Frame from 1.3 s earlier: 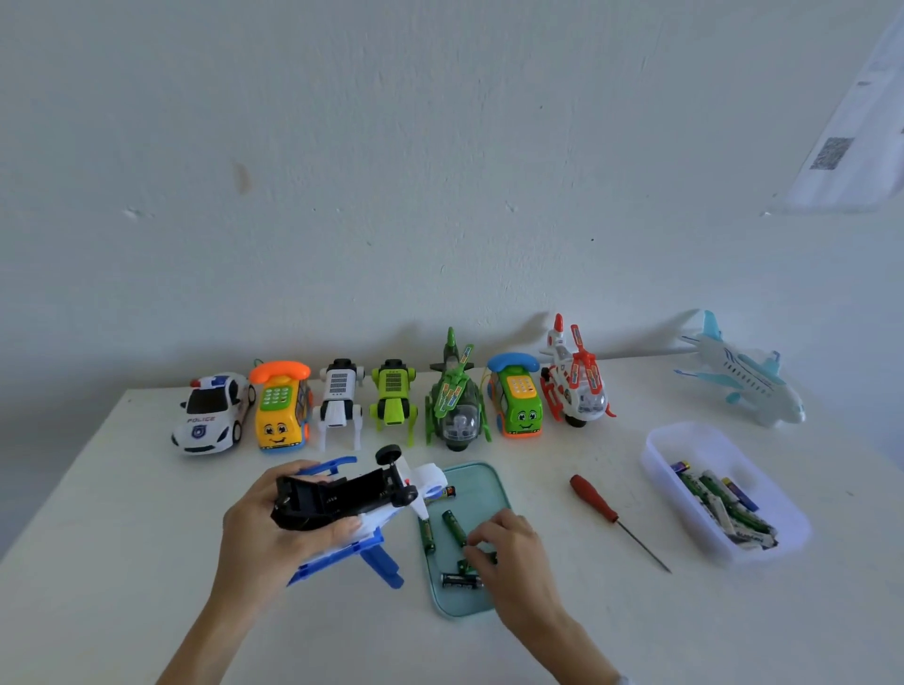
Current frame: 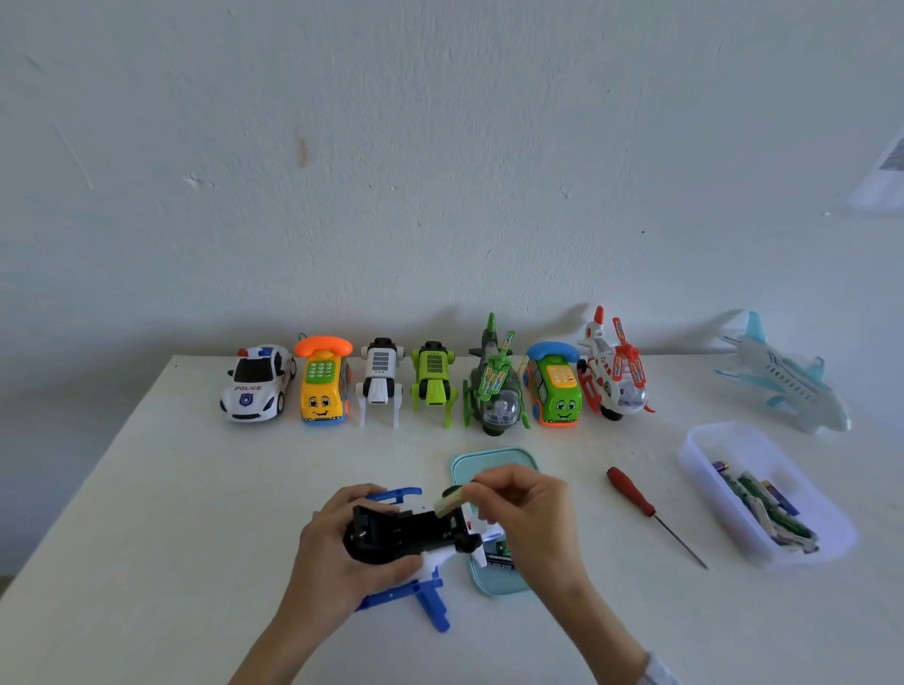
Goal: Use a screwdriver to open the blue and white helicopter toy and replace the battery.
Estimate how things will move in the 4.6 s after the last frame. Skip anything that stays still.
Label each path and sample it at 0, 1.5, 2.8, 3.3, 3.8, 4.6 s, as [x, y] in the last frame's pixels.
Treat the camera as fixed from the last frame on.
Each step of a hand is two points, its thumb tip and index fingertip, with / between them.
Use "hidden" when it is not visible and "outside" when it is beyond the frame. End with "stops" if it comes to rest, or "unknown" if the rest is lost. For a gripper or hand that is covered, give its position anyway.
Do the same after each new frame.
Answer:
blue and white toy helicopter: [412, 544] [417, 536] [417, 543] [414, 546] [428, 541] [430, 536]
black AA battery: [452, 500] [424, 529] [415, 538] [427, 536] [439, 534] [439, 531]
black AA battery: hidden [507, 542] [439, 532] [427, 524] [437, 518] [435, 516]
left hand: [427, 572]/[405, 504] [425, 561]/[408, 501] [439, 569]/[420, 504] stops
right hand: [464, 491]/[468, 491] [486, 487]/[493, 515] [463, 537]/[457, 551] [455, 536]/[456, 536] [474, 478]/[485, 477] [521, 565]/[509, 553]

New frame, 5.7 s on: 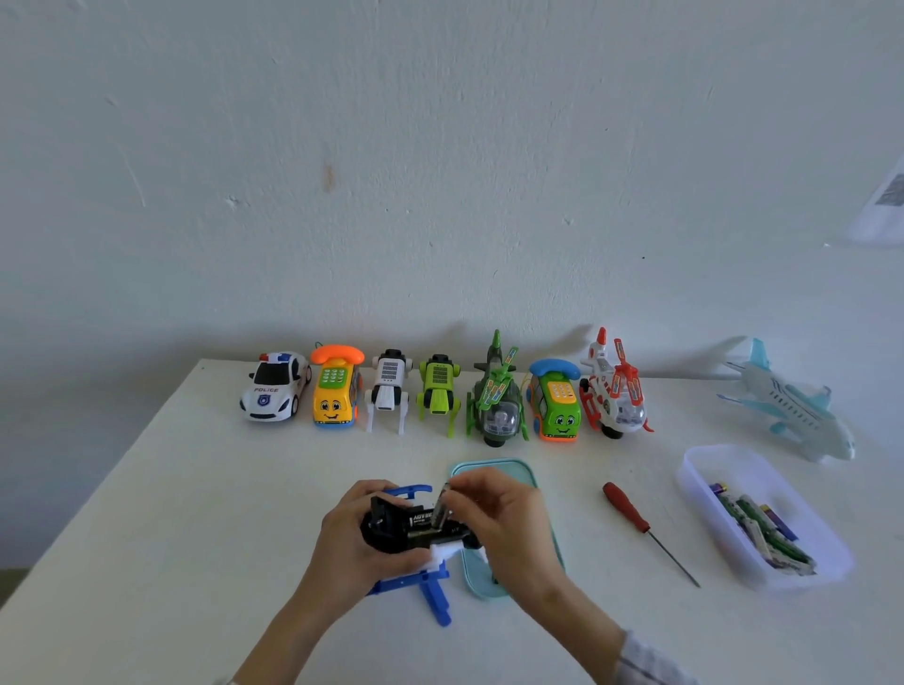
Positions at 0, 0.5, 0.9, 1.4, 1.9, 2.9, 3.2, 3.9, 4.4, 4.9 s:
blue and white toy helicopter: [417, 537] [408, 537] [416, 537] [548, 524] [649, 506] [735, 565] [734, 567] [721, 565] stops
red-handled screwdriver: [646, 528] [646, 528] [646, 528] [678, 534] [708, 539] [804, 596] [810, 603] [903, 543] [865, 513] [848, 508]
black AA battery: [421, 518] [424, 517] [427, 516] [566, 505] [656, 487] [741, 548] hidden hidden hidden hidden
black AA battery: [441, 508] [435, 521] [432, 531] [567, 521] [663, 501] [743, 562] hidden hidden hidden hidden
left hand: [433, 569]/[419, 517] [431, 568]/[424, 497] [437, 570]/[418, 509] [570, 562]/[549, 500] [674, 543]/[629, 487] [758, 564]/[724, 510] [762, 574]/[743, 516] [751, 581]/[733, 565] [754, 574]/[731, 560] [744, 579]/[728, 559]
right hand: [446, 497]/[445, 493] [423, 523]/[410, 536] [432, 539]/[424, 514] [628, 487]/[622, 476] [699, 528]/[694, 504] [759, 595]/[765, 540] [756, 595]/[760, 539] [875, 504]/[872, 498] [819, 495]/[875, 481] [809, 492]/[853, 479]

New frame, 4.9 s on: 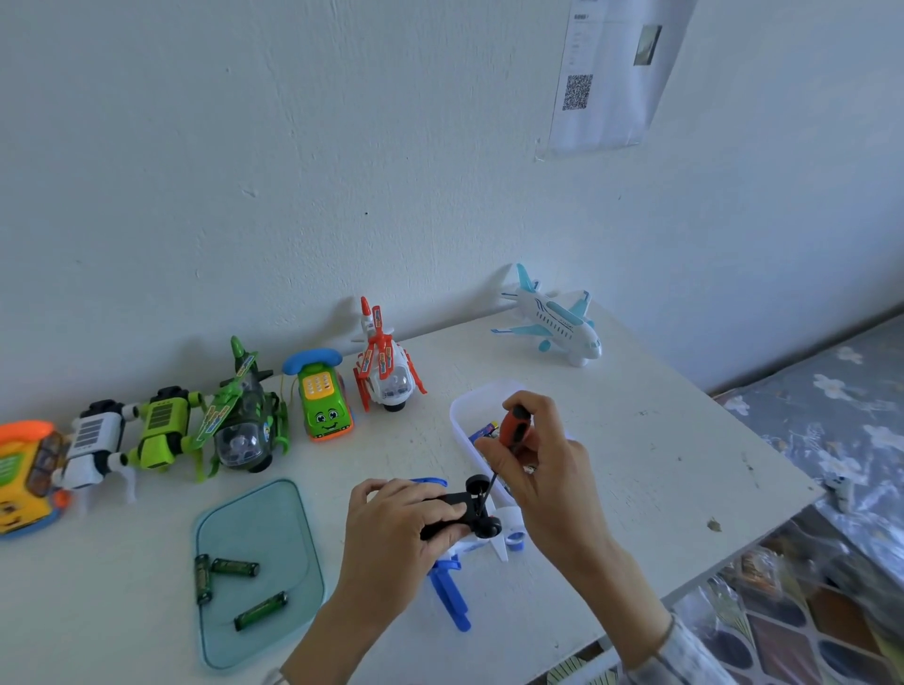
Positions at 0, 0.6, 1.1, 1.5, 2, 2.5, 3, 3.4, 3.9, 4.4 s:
red-handled screwdriver: [507, 449] [486, 451] [489, 458] [486, 462] [490, 442] [488, 447] [494, 451] [497, 444] [494, 433] [575, 417]
left hand: [470, 537]/[461, 518] [471, 527]/[464, 517] [473, 529]/[463, 517] [473, 531]/[464, 516] [473, 538]/[462, 517] [470, 529]/[463, 515] [469, 521]/[462, 508] [467, 520]/[461, 506] [469, 525]/[461, 506] [453, 514]/[449, 500]
right hand: [479, 442]/[502, 420] [474, 463]/[474, 412] [471, 464]/[474, 422] [462, 468]/[479, 443] [468, 451]/[482, 423] [477, 462]/[473, 426] [470, 457]/[483, 419] [472, 444]/[488, 409] [477, 438]/[484, 400] [579, 392]/[577, 359]

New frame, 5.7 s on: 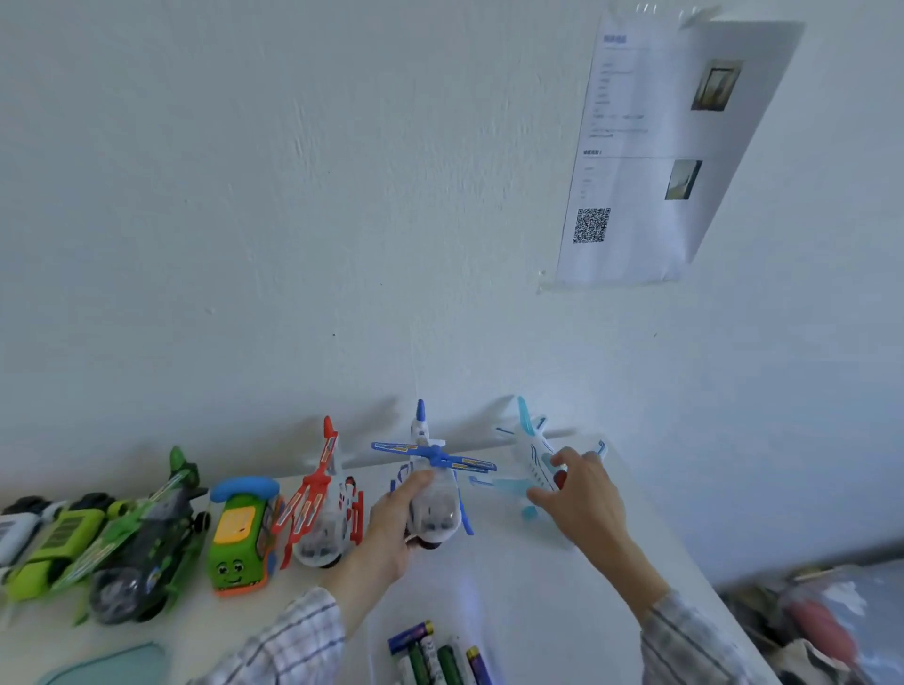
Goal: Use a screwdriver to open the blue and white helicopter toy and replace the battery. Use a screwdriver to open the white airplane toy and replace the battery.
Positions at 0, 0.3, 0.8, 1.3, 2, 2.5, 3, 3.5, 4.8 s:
white toy airplane: [548, 466] [552, 475] [559, 476] [559, 541] outside outside outside outside outside
red-handled screwdriver: [561, 479] [580, 504] [595, 510] outside outside outside outside outside outside
left hand: [443, 474]/[435, 484] [428, 481]/[430, 499] [419, 486]/[415, 503] [464, 621]/[481, 504] outside/[270, 676] outside outside outside outside
right hand: [530, 488]/[550, 462] [541, 511]/[571, 480] [559, 508]/[580, 513] [612, 550]/[600, 591] outside outside outside outside outside

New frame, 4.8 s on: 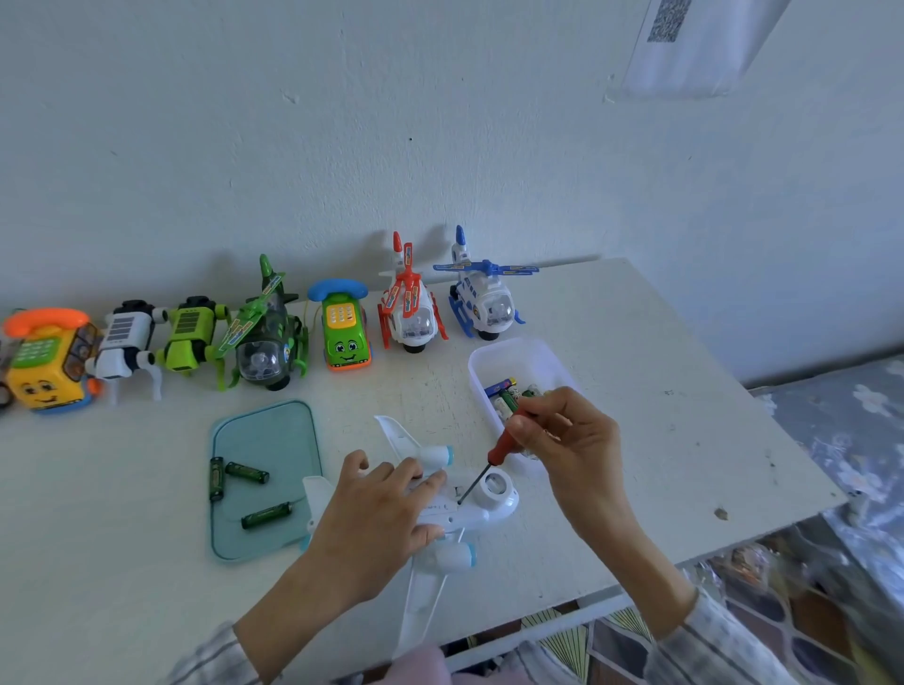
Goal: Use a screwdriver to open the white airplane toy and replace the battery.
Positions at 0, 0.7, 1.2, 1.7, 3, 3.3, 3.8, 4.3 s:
right hand: [511, 419]/[523, 423] [518, 421]/[517, 408] [512, 422]/[531, 420] [499, 426]/[518, 418] [518, 420]/[511, 406] [503, 419]/[504, 409] [499, 417]/[496, 411] [487, 420]/[505, 420]

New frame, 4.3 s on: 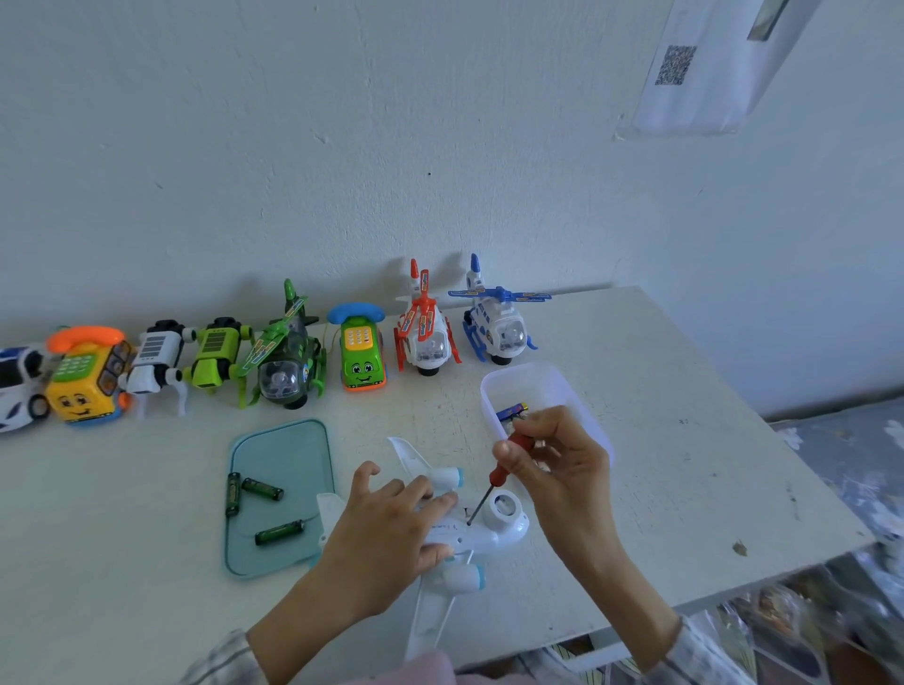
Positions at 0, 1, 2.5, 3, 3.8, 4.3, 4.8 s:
red-handled screwdriver: [499, 475] [515, 470] [499, 466] [488, 467] [501, 459] [498, 457] [498, 450]
right hand: [497, 442]/[514, 442] [513, 449]/[528, 429] [479, 460]/[503, 442] [481, 452]/[498, 441] [510, 430]/[526, 426] [519, 431]/[519, 417] [508, 423]/[513, 418]

